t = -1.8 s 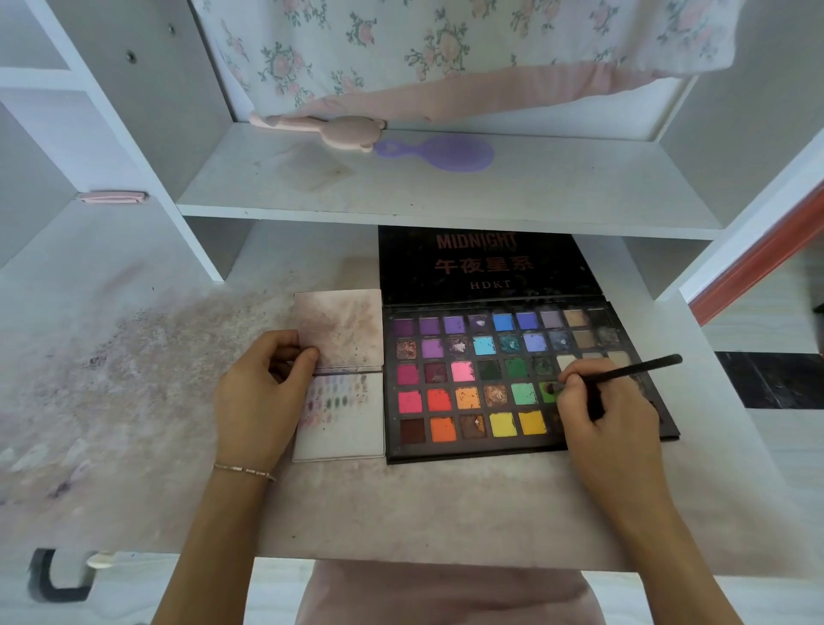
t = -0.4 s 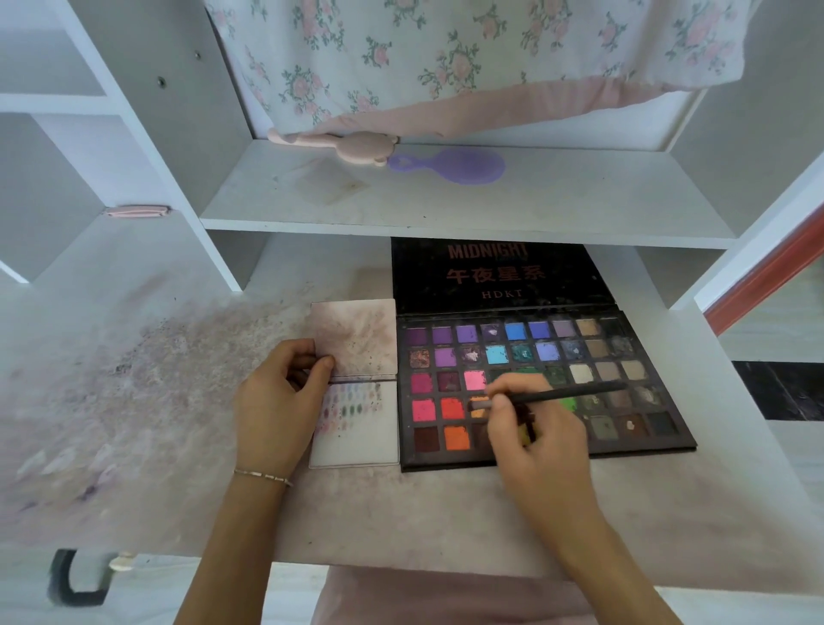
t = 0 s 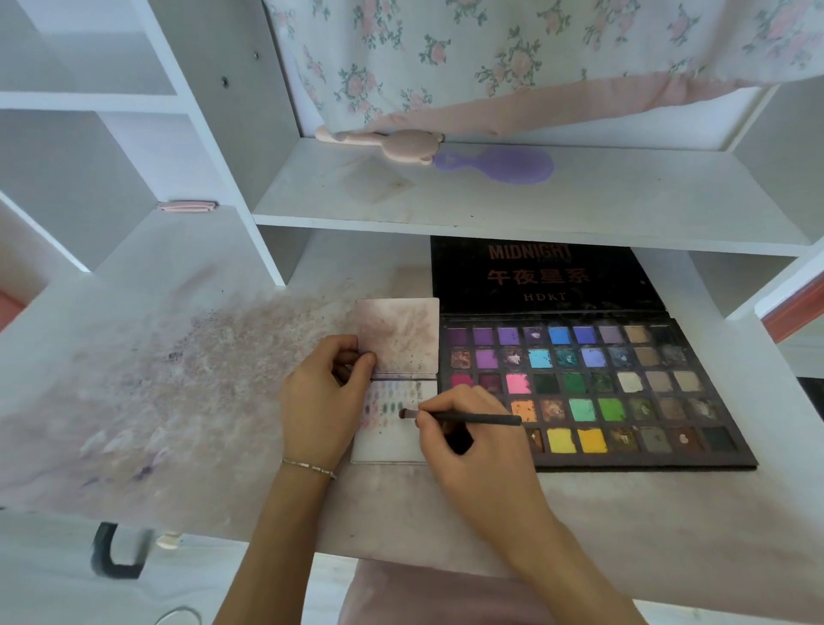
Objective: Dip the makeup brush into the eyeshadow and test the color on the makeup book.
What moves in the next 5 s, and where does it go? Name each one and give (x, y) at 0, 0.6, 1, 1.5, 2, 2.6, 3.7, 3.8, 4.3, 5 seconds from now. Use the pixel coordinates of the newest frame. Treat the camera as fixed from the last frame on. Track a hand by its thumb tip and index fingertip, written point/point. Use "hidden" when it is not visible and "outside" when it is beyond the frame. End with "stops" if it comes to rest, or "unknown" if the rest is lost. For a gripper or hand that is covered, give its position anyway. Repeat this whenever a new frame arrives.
black makeup brush: (461, 416) (456, 421) (457, 419) (457, 420) (455, 417) (533, 410) (721, 386) (714, 385) (725, 387) (729, 395)
right hand: (416, 414)/(416, 415) (417, 422)/(412, 422) (416, 421)/(411, 419) (416, 420)/(411, 420) (416, 419)/(411, 417) (469, 393)/(457, 391) (663, 391)/(652, 395) (658, 391)/(648, 395) (665, 392)/(653, 391) (652, 390)/(649, 399)

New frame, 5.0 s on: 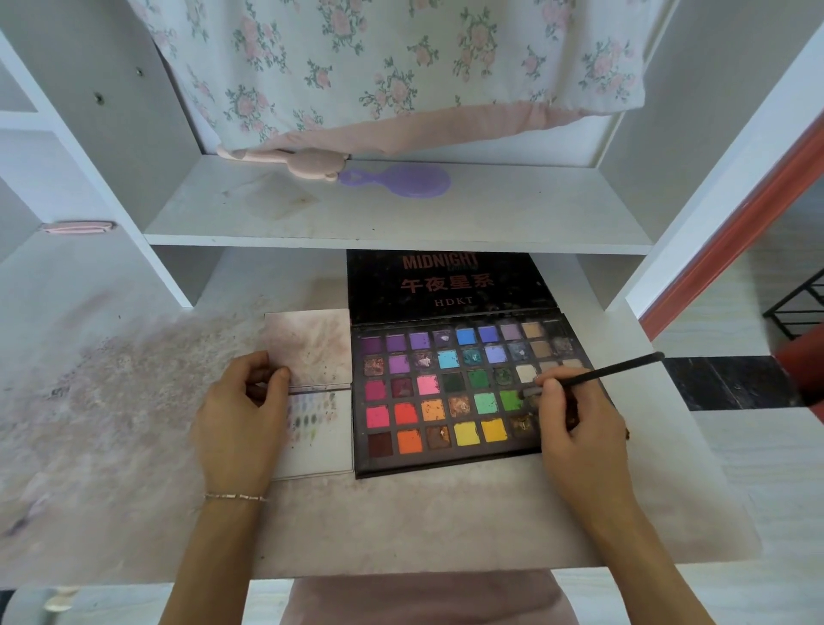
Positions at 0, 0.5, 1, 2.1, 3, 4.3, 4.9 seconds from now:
black makeup brush: (594, 375) (400, 400) (375, 418) (374, 421) (374, 419) (644, 394) (629, 390)
right hand: (538, 378)/(532, 386) (355, 407)/(353, 416) (332, 423)/(331, 425) (333, 427)/(332, 430) (333, 427)/(331, 430) (589, 384)/(582, 376) (581, 382)/(578, 393)

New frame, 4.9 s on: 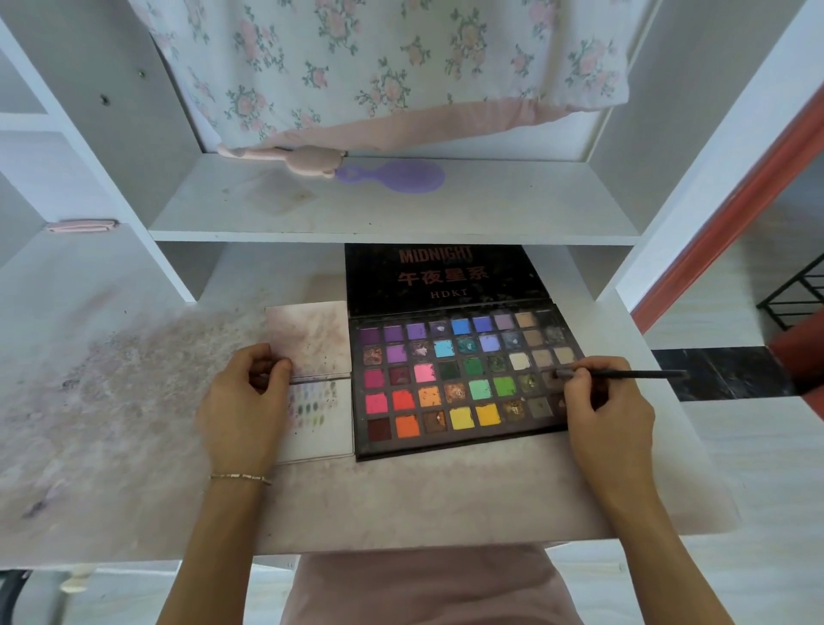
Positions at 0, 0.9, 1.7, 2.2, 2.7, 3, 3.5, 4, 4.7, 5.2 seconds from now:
black makeup brush: (615, 374) (607, 379) (383, 408) (381, 413) (380, 413) (380, 411) (380, 410) (444, 392) (646, 384) (632, 381)
right hand: (571, 368)/(568, 377) (557, 374)/(559, 372) (349, 409)/(354, 418) (348, 414)/(353, 423) (347, 413)/(350, 421) (347, 413)/(349, 420) (346, 412)/(350, 419) (400, 382)/(385, 375) (599, 371)/(596, 365) (591, 371)/(587, 368)

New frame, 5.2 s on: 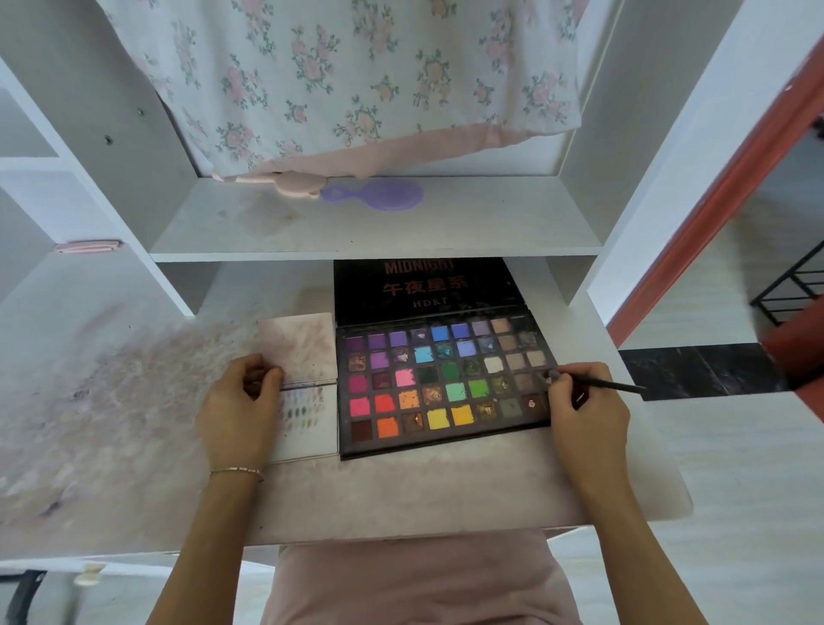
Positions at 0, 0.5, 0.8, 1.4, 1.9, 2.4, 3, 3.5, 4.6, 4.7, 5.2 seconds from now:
black makeup brush: (594, 381) (593, 381) (595, 382) (439, 389) (369, 409) (368, 410) (367, 411) (365, 411) (454, 400) (451, 400) (416, 416)
right hand: (557, 373)/(553, 370) (556, 373)/(552, 370) (559, 374)/(554, 371) (400, 393)/(394, 392) (335, 414)/(334, 415) (335, 416)/(333, 420) (332, 416)/(332, 418) (332, 415)/(333, 420) (414, 405)/(405, 413) (409, 404)/(399, 409) (378, 419)/(368, 421)

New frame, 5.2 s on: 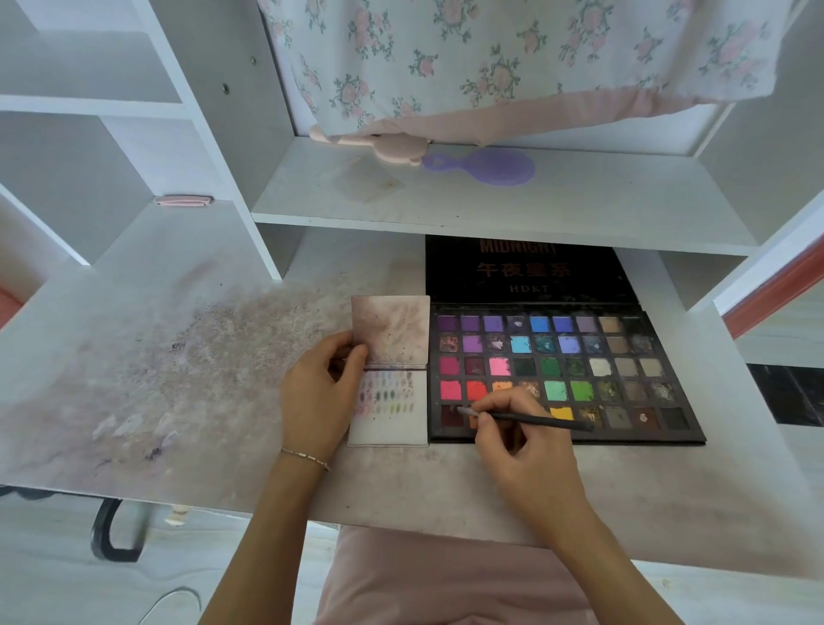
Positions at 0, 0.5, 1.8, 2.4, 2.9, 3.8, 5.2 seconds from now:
black makeup brush: (521, 417) (516, 415) (420, 411) (409, 414) (410, 412) (409, 414) (547, 407)
right hand: (474, 413)/(469, 417) (471, 415)/(471, 423) (384, 415)/(378, 420) (377, 419)/(372, 425) (376, 417)/(372, 423) (377, 419)/(373, 423) (505, 405)/(492, 409)

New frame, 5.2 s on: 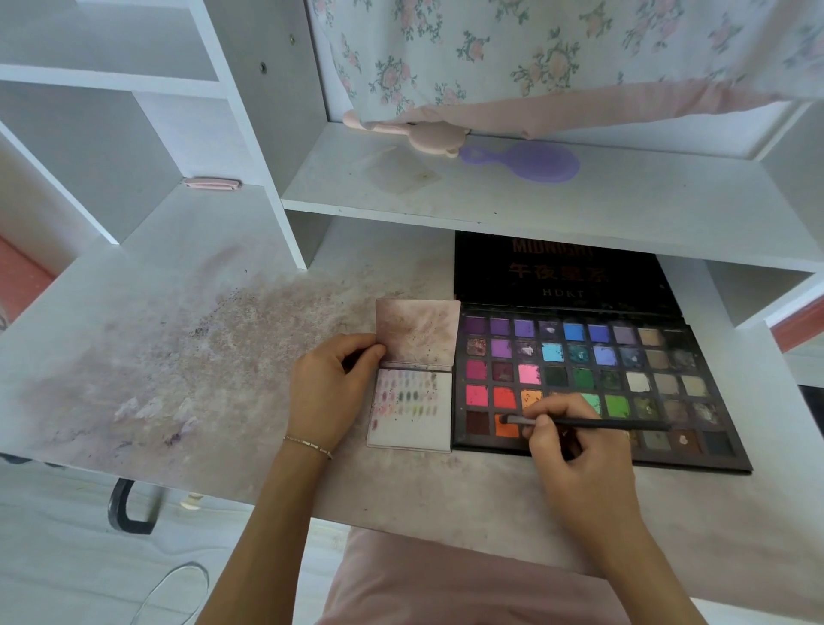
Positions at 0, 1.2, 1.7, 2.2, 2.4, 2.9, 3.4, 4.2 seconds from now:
black makeup brush: (583, 423) (577, 423) (524, 420) (445, 422) (442, 423) stops
right hand: (536, 417)/(522, 420) (529, 421)/(518, 431) (480, 418)/(475, 417) (410, 422)/(402, 424) (407, 423)/(400, 423) (407, 426)/(402, 426) (408, 423)/(401, 423) (407, 428)/(399, 432)

